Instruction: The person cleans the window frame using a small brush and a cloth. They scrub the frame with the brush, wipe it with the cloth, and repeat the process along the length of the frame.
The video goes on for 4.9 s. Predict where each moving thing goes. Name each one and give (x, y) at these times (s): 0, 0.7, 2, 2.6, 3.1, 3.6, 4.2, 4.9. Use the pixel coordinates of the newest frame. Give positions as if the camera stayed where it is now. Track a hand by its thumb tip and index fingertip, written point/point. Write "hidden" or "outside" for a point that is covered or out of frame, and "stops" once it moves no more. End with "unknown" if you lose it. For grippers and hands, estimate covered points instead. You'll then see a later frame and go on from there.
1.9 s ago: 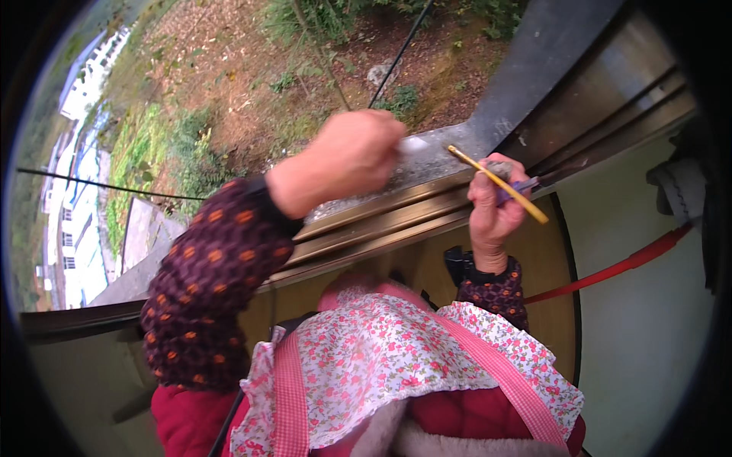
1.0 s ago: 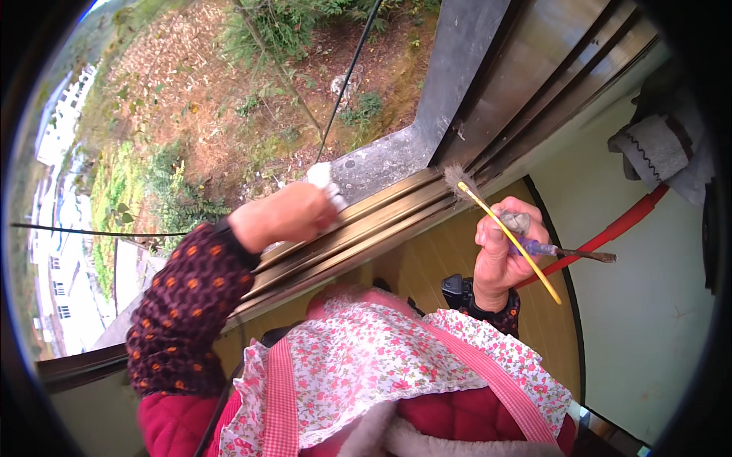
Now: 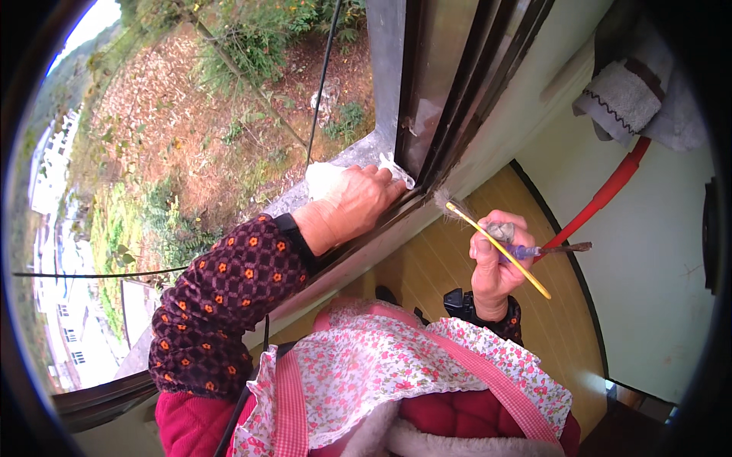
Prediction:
white wiping cloth: (343, 175) (363, 178) (373, 138) (378, 139) hidden (390, 102) (418, 184) (393, 194)
yellow-handled brush: (492, 242) (530, 271) (510, 244) (507, 236) (517, 236) (508, 248) (528, 278) (519, 280)
purple-handled screwdriver with red cap: (530, 251) (557, 285) (538, 252) (533, 241) (536, 243) (531, 258) (557, 287) (543, 289)
left hand: (375, 205)/(401, 184) (354, 208)/(368, 194) (373, 186)/(384, 181) (379, 169)/(388, 160) unknown
right hand: (473, 241)/(496, 227) (514, 266)/(534, 257) (495, 237)/(511, 229) (493, 231)/(510, 222) (502, 233)/(519, 230) (499, 245)/(516, 243) (512, 271)/(525, 267) (508, 274)/(521, 268)

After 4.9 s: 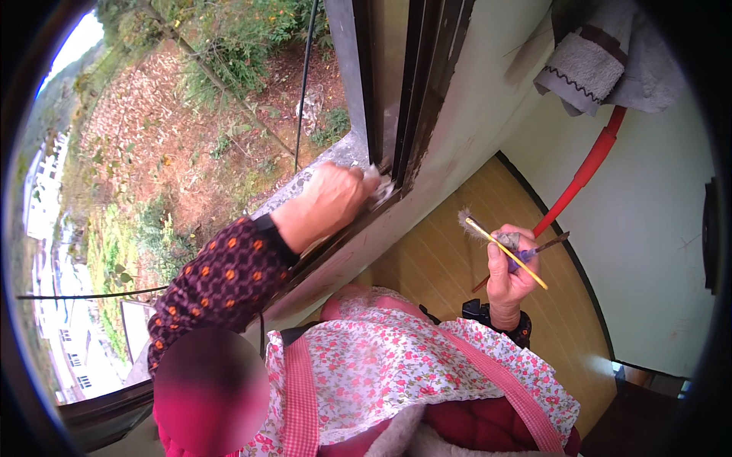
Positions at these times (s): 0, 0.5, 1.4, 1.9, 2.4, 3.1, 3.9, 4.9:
white wiping cloth: (377, 183) (347, 213) (198, 351) (192, 309) (363, 212) (330, 125) (268, 266) (179, 365)
yellow-handled brush: (503, 249) (499, 240) (480, 224) (478, 217) (489, 223) (500, 226) (491, 213) (451, 206)
purple-handled screwdriver with red cap: (527, 255) (527, 240) (513, 195) (501, 193) (517, 202) (523, 211) (513, 198) (482, 177)
left hand: (359, 194)/(364, 184) (336, 215)/(342, 210) (186, 366)/(183, 369) (183, 324)/(182, 304) (320, 227)/(334, 217) (314, 139)/(315, 132) (254, 283)/(253, 275) (170, 376)/(171, 373)
right hand: (492, 244)/(503, 237) (485, 239)/(496, 230) (467, 236)/(481, 215) (463, 230)/(474, 209) (477, 230)/(487, 217) (490, 231)/(498, 222) (484, 215)/(488, 208) (446, 211)/(455, 191)

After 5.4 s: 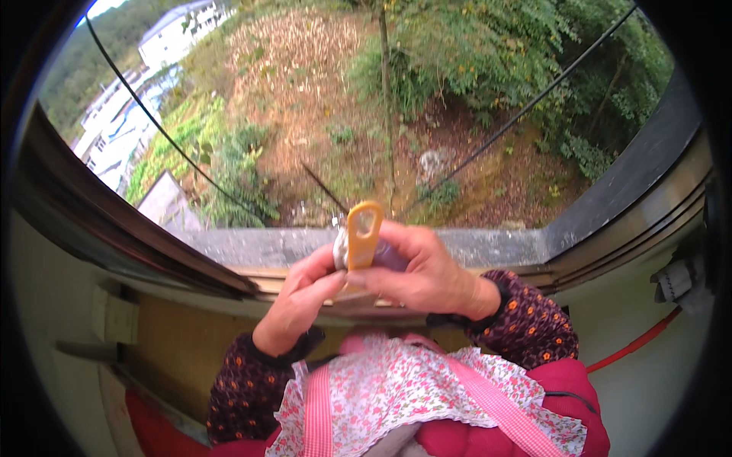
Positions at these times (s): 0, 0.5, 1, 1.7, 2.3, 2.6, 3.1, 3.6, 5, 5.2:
white wiping cloth: (341, 248) (339, 273) (323, 291) (328, 291) (261, 289) (286, 288) (283, 278) (223, 269) (191, 260) (193, 259)
yellow-handled brush: (361, 246) (274, 263) (292, 297) (235, 417) (245, 418) (253, 427) (249, 420) outside (254, 447) (251, 441)
purple-handled screwdriver with red cap: (368, 238) (344, 217) (324, 288) (358, 247) (281, 288) (321, 289) (310, 274) hidden (240, 255) (208, 239)
left hand: (347, 275)/(363, 244) (324, 286)/(315, 256) (336, 317)/(333, 299) (248, 409)/(242, 399) (258, 410)/(253, 404) (264, 418)/(259, 412) (266, 414)/(261, 408) (272, 451)/(266, 446) (271, 440)/(265, 436) (269, 435)/(263, 431)
right hand: (352, 279)/(347, 258) (348, 249)/(330, 217) (356, 292)/(339, 285) (380, 254)/(358, 245) (319, 293)/(302, 289) (353, 285)/(335, 282) (343, 273)/(323, 272) (244, 279)/(246, 275) (239, 254)/(229, 255) (217, 245)/(208, 241)

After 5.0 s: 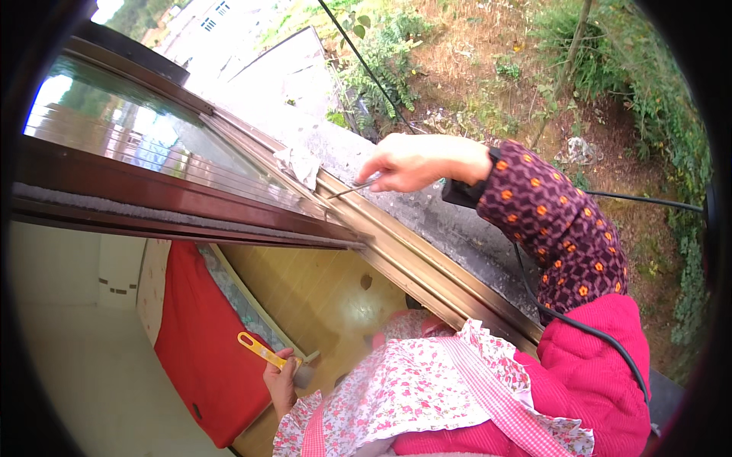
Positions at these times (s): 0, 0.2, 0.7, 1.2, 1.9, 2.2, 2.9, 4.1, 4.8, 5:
white wiping cloth: (299, 166) (302, 165) (289, 163) (417, 212) (373, 195) (356, 189) (278, 122) (516, 240) (502, 277) (507, 308)
yellow-handled brush: (273, 358) (274, 353) (275, 362) (280, 349) (271, 332) (268, 306) (291, 336) (319, 311) (450, 294) (469, 322)
purple-handled screwdriver with red cap: (366, 184) (332, 147) (291, 156) (441, 201) hidden hidden hidden (546, 233) (506, 316) (512, 353)
left hand: (292, 359)/(289, 351) (293, 355)/(291, 347) (295, 361)/(292, 355) (299, 350)/(298, 343) (296, 334)/(295, 327) (306, 328)/(305, 321) (304, 336)/(303, 330) (349, 328)/(355, 302) (478, 275)/(486, 253) (490, 312)/(504, 294)
right hand: (366, 184)/(352, 176) (342, 161)/(331, 148) (300, 162)/(294, 149) (434, 215)/(434, 206) (402, 214)/(404, 206) (384, 200)/(386, 191) (303, 128)/(304, 123) (535, 254)/(524, 239) (532, 302)/(531, 262) (527, 296)/(523, 275)

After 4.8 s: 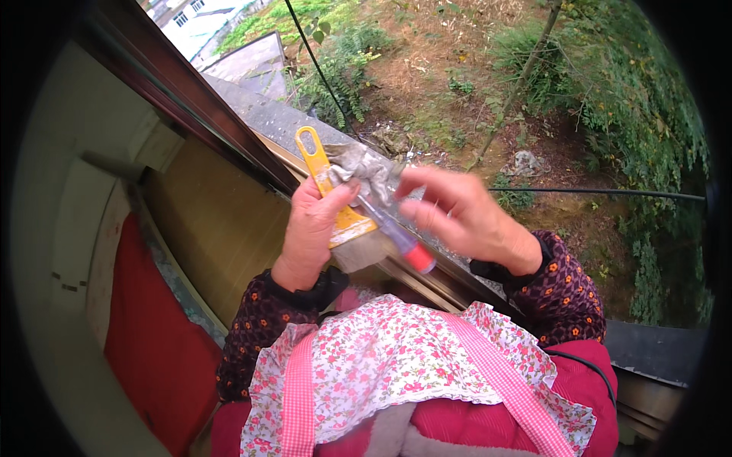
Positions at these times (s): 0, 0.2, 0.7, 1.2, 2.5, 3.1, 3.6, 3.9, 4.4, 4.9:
white wiping cloth: (368, 173) (372, 195) (417, 207) (346, 196) (354, 234) (506, 329) (538, 352) (446, 278) (552, 355) (529, 359)
yellow-handled brush: (334, 203) (348, 222) (241, 259) (206, 310) (202, 294) (205, 292) (205, 283) (187, 237) (193, 213) (200, 211)
purple-handled screwdriver with red cap: (391, 228) (400, 262) (282, 309) (251, 333) (244, 323) (242, 322) (241, 316) (216, 271) (221, 248) (230, 247)
left hand: (356, 184)/(364, 169) (366, 212)/(381, 200) (260, 257)/(265, 235) (211, 296)/(208, 284) (208, 280)/(208, 270) (212, 279)/(211, 269) (213, 274)/(213, 263) (197, 224)/(202, 215) (202, 196)/(206, 191) (214, 194)/(216, 191)
right hand: (408, 204)/(399, 167) (401, 198)/(383, 165) (444, 226)/(436, 220) (341, 189)/(339, 179) (362, 250)/(358, 237) (511, 352)/(511, 346) (534, 363)/(540, 355) (455, 308)/(458, 296) (561, 360)/(560, 358) (532, 360)/(533, 355)

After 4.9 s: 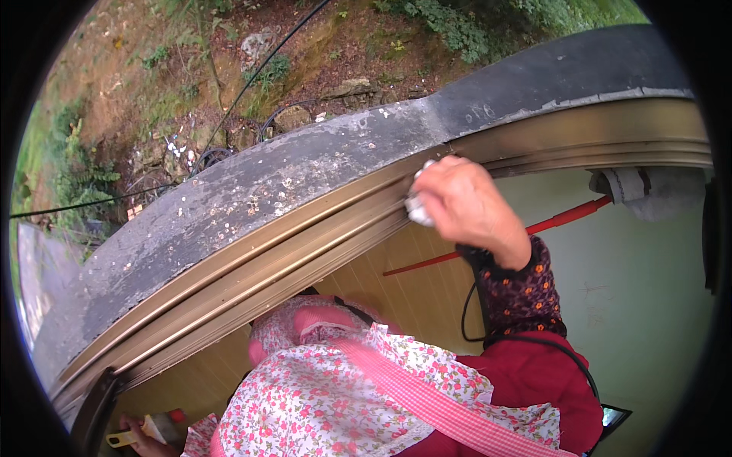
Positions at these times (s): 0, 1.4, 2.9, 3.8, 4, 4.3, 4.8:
white wiping cloth: (420, 203) (395, 166) (336, 189) (130, 326) (96, 343) (79, 413) (77, 402)
yellow-handled brush: (140, 434) (139, 433) (156, 446) (160, 449) outside (163, 456) outside
purple-handled screwdriver with red cap: (174, 416) (168, 413) (183, 424) (184, 432) (188, 439) (185, 440) (196, 453)
left hand: (123, 416)/(121, 410) (124, 418)/(120, 410) (142, 433)/(137, 428) (148, 439)/(143, 436) (155, 448)/(150, 445) (150, 448)/(146, 445) outside
right hand: (423, 201)/(419, 195) (397, 171)/(389, 160) (354, 187)/(344, 187) (133, 321)/(123, 321) (79, 328)/(67, 322) unknown

